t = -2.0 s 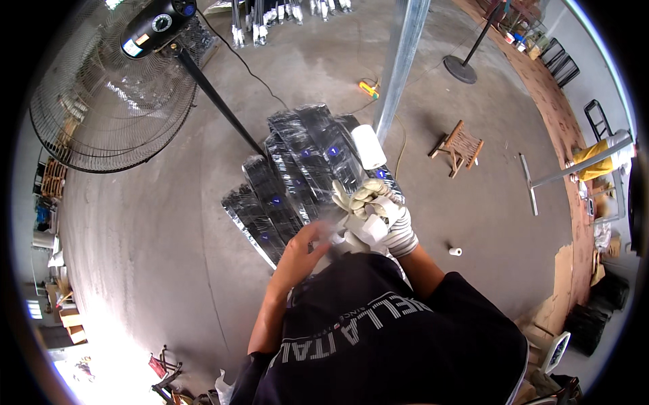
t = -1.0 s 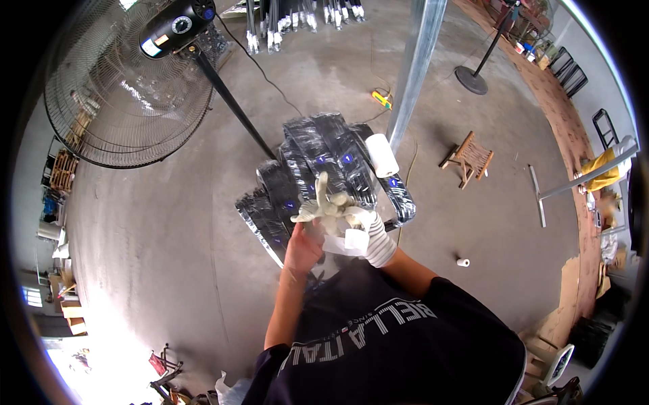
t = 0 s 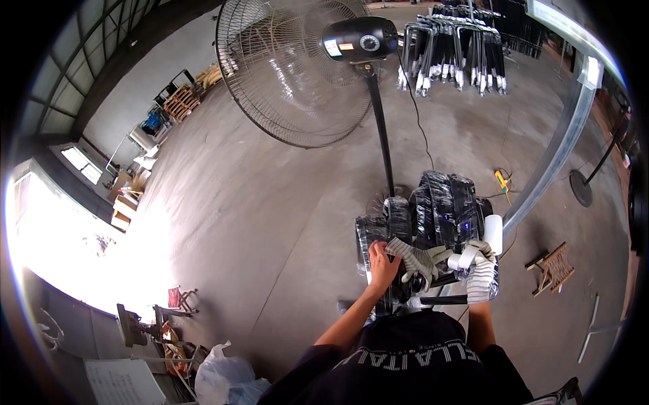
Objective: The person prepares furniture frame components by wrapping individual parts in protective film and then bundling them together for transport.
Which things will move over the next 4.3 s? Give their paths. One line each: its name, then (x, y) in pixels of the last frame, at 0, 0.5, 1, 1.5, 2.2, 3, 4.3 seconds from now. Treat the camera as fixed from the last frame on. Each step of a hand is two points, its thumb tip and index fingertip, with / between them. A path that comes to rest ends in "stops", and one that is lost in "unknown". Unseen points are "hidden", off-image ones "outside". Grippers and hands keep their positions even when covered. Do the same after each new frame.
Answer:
small roll of labels with white backing: (464, 259) (478, 253) hidden hidden hidden (412, 277) (416, 289)
left hand: (399, 256)/(385, 243) (400, 248)/(393, 250) (422, 253)/(421, 247) (411, 261)/(405, 248) (345, 239)/(376, 231) (366, 256)/(387, 254) (411, 267)/(424, 254)
right hand: (471, 252)/(472, 245) (483, 252)/(482, 246) (420, 254)/(422, 251) (412, 252)/(414, 247) (390, 277)/(400, 273) (419, 262)/(418, 265) (415, 268)/(416, 263)

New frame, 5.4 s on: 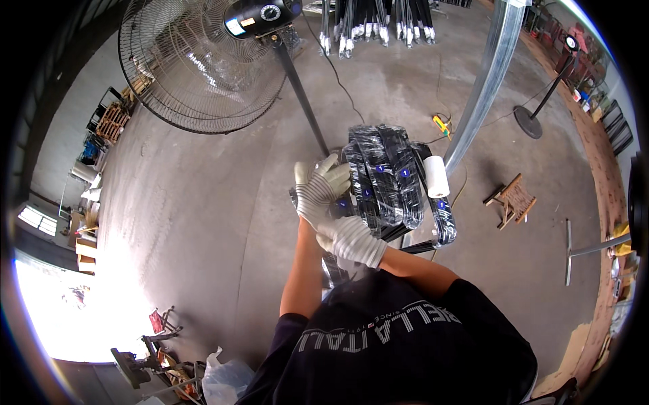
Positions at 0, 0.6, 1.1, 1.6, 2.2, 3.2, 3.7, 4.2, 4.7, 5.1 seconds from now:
large white roll of stretch film: (436, 176) (436, 176) (436, 176) (436, 176) (436, 176) (436, 174) (436, 173) (435, 172) (461, 199) (495, 348)
small roll of labels with white backing: hidden hidden hidden hidden (384, 372) (458, 364) (468, 351) (462, 349) (460, 351) (465, 371)
left hand: (309, 165)/(336, 158) (286, 163)/(295, 143) (285, 157)/(294, 140) (359, 223)/(369, 206) (395, 287)/(399, 286) (441, 181)/(441, 165) (444, 170)/(444, 161) (435, 167)/(436, 163) (449, 199)/(454, 201) (481, 321)/(480, 324)
right hand: (320, 236)/(329, 235) (328, 231)/(331, 229) (320, 241)/(322, 237) (280, 270)/(283, 268) (414, 369)/(403, 363) (472, 370)/(472, 361) (481, 354)/(481, 347) (479, 351)/(477, 341) (476, 352)/(474, 344) (496, 370)/(500, 358)

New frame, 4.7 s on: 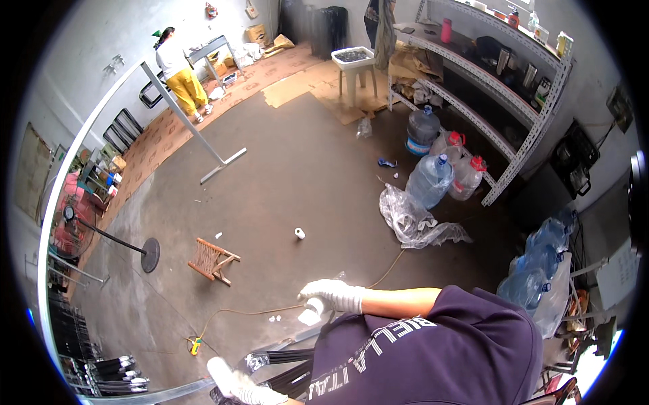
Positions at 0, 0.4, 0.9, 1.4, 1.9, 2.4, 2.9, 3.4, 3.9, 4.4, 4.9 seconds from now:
large white roll of stretch film: (221, 374) (282, 294) (292, 287) (277, 302) (267, 320) (281, 266) (336, 178) (340, 136) (325, 87) (286, 78) (274, 77)
small roll of labels with white backing: (313, 309) (320, 300) (339, 299) (334, 314) (309, 321) (326, 257) (365, 173) (367, 141) (346, 88) (304, 71) (289, 68)
left hand: (229, 377)/(228, 370) (280, 310)/(284, 304) (303, 281)/(299, 274) (308, 302)/(304, 287) (273, 321)/(275, 316) (287, 273)/(292, 273) (343, 204)/(343, 208) (327, 150)/(334, 140) (321, 99)/(323, 102) (286, 97)/(291, 99) (280, 93)/(283, 92)
right hand: (302, 294)/(300, 298) (294, 276)/(290, 267) (307, 273)/(312, 276) (302, 295)/(303, 298) (278, 308)/(287, 311) (290, 247)/(298, 251) (344, 155)/(351, 164) (354, 127)/(356, 134) (336, 77)/(343, 81) (290, 69)/(295, 71) (275, 70)/(280, 69)

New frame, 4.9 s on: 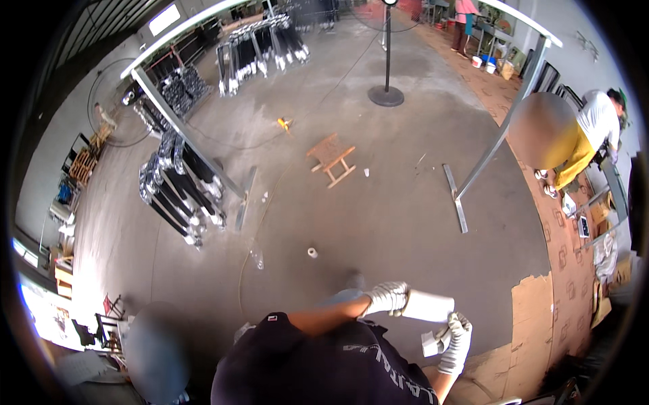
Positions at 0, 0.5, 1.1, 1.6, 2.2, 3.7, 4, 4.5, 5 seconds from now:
large white roll of stretch film: (428, 306) (396, 234) (375, 187) (347, 202) (233, 267) outside outside (195, 279) (172, 211)
small roll of labels with white backing: (436, 342) (410, 281) (402, 220) (381, 217) (279, 258) outside (289, 384) (226, 280) (198, 217)
left hand: (405, 304)/(405, 309) (380, 233)/(385, 222) (356, 194)/(358, 192) (330, 225)/(332, 231) (238, 281)/(243, 281) outside outside (171, 298)/(179, 304) (172, 209)/(181, 207)
right hand: (452, 314)/(449, 325) (415, 252)/(412, 251) (398, 194)/(396, 197) (360, 200)/(357, 201) (248, 252)/(245, 255) outside (271, 403)/(278, 402) (205, 265)/(205, 276) (182, 216)/(184, 205)

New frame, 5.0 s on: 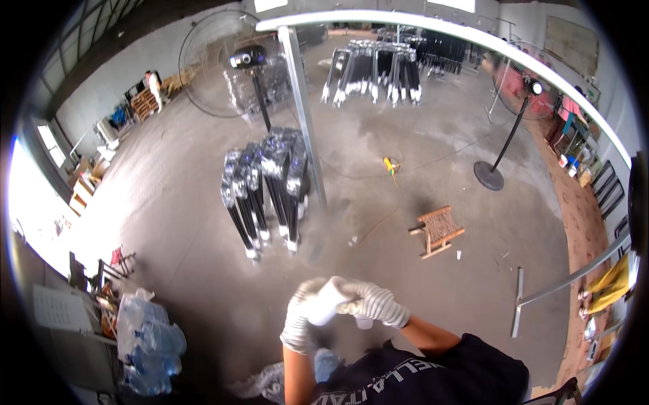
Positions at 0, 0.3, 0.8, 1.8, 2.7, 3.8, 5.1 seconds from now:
large white roll of stretch film: (328, 301) (280, 239) (269, 130) (285, 8) (280, 9) stops
small roll of labels with white backing: (364, 319) (310, 271) (286, 174) (299, 31) (293, 38) hidden hidden
left hand: (320, 291)/(323, 282) (292, 265)/(284, 226) (286, 157)/(276, 129) (295, 24)/(288, 15) (280, 39)/(269, 23) (250, 225)/(267, 225) unknown
right hand: (337, 309)/(334, 286) (287, 254)/(293, 225) (270, 151)/(292, 122) (284, 10)/(294, 8) (293, 13)/(299, 16) (249, 216)/(278, 224) unknown

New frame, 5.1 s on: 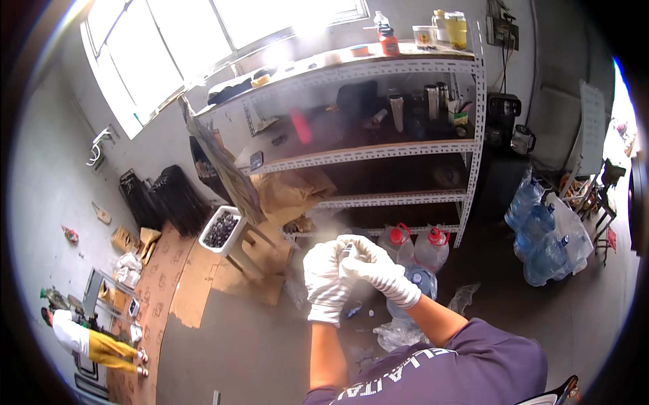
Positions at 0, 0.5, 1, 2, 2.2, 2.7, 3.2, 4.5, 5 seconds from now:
small roll of labels with white backing: (348, 253) (285, 139) (274, 73) hidden hidden hidden hidden hidden hidden
left hand: (354, 255)/(344, 249) (289, 183)/(275, 159) (274, 99)/(266, 80) (296, 122)/(305, 113) (305, 178)/(316, 180) (316, 321)/(318, 319) outside unknown
right hand: (347, 264)/(341, 243) (283, 142)/(285, 135) (275, 76)/(281, 65) (333, 139)/(339, 136) (329, 200)/(333, 203) (293, 273)/(300, 270) outside unknown

